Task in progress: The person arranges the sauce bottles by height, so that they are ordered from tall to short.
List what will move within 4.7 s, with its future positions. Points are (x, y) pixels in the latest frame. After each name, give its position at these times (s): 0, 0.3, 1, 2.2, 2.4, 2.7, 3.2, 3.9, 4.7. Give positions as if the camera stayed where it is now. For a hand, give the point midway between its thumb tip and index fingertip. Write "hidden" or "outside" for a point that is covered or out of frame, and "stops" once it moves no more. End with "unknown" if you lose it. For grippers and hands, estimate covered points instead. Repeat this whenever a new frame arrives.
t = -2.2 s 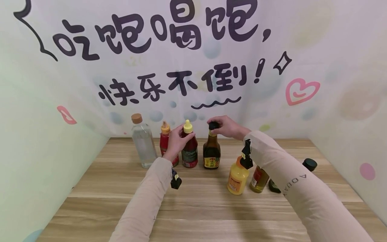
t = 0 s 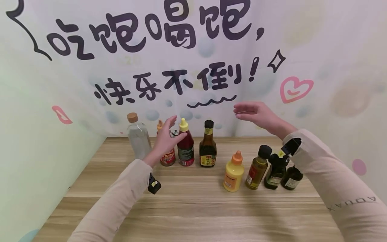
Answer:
slim golden oil bottle with black cap: (258, 169) (258, 169) (258, 169) (258, 169) (258, 169) (258, 169) (258, 168) (249, 148) (230, 142)
left hand: (181, 124) (184, 125) (211, 140) (242, 157) stops
right hand: (234, 112) (241, 115) (255, 127) (257, 148) (257, 149) (257, 150) (257, 149) (247, 130) (227, 128)

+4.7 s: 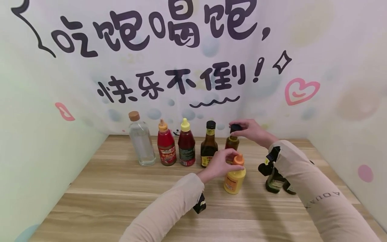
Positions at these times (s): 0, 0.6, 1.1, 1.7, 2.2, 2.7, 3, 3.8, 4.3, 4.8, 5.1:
right hand: (229, 129) (225, 130) (224, 130) (224, 130) (227, 126) (239, 120) (249, 120) (276, 130) (290, 139) (299, 153) (299, 159)

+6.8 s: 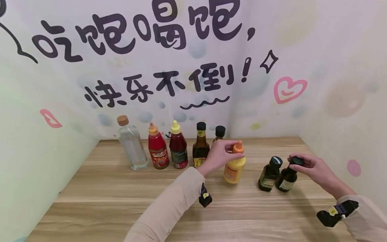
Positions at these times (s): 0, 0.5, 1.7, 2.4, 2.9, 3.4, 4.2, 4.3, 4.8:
yellow squeeze bottle with orange cap: (235, 165) (236, 161) (234, 154) stops
left hand: (241, 148) (245, 146) (239, 138) (240, 138) (240, 138) (242, 135) (259, 140) (265, 144) (277, 156)

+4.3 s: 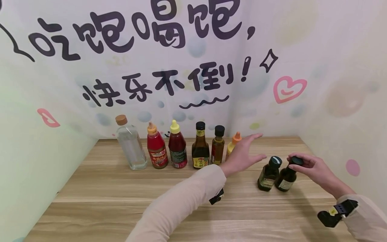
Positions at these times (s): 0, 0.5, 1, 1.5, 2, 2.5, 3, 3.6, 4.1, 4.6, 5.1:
square dark green bottle: (269, 174) (269, 174) (269, 174) (269, 175) (269, 174) (265, 170) (261, 162) (257, 160) (254, 158) stops
left hand: (264, 144) (277, 156) (275, 164) (277, 164) (278, 165) (273, 159) (268, 152) (264, 151) (260, 149) (258, 147) (258, 146)

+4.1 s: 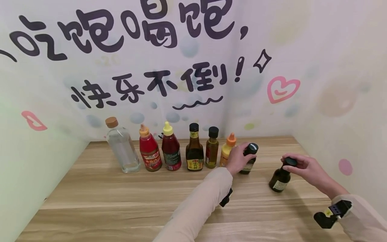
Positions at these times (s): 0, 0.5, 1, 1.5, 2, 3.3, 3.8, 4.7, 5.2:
round dark bottle with white label: (281, 176) (281, 176) (281, 176) (281, 176) (281, 175) (271, 161) (267, 160) (263, 160) (262, 159)
right hand: (282, 162) (283, 162) (282, 162) (282, 162) (282, 161) (272, 145) (266, 145) (261, 144) (262, 143)

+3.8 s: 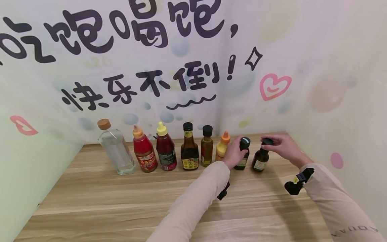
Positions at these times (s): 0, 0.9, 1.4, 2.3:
left hand: (245, 144) (245, 144) (245, 142) (228, 151)
right hand: (260, 142) (255, 141) (256, 140) (274, 142)

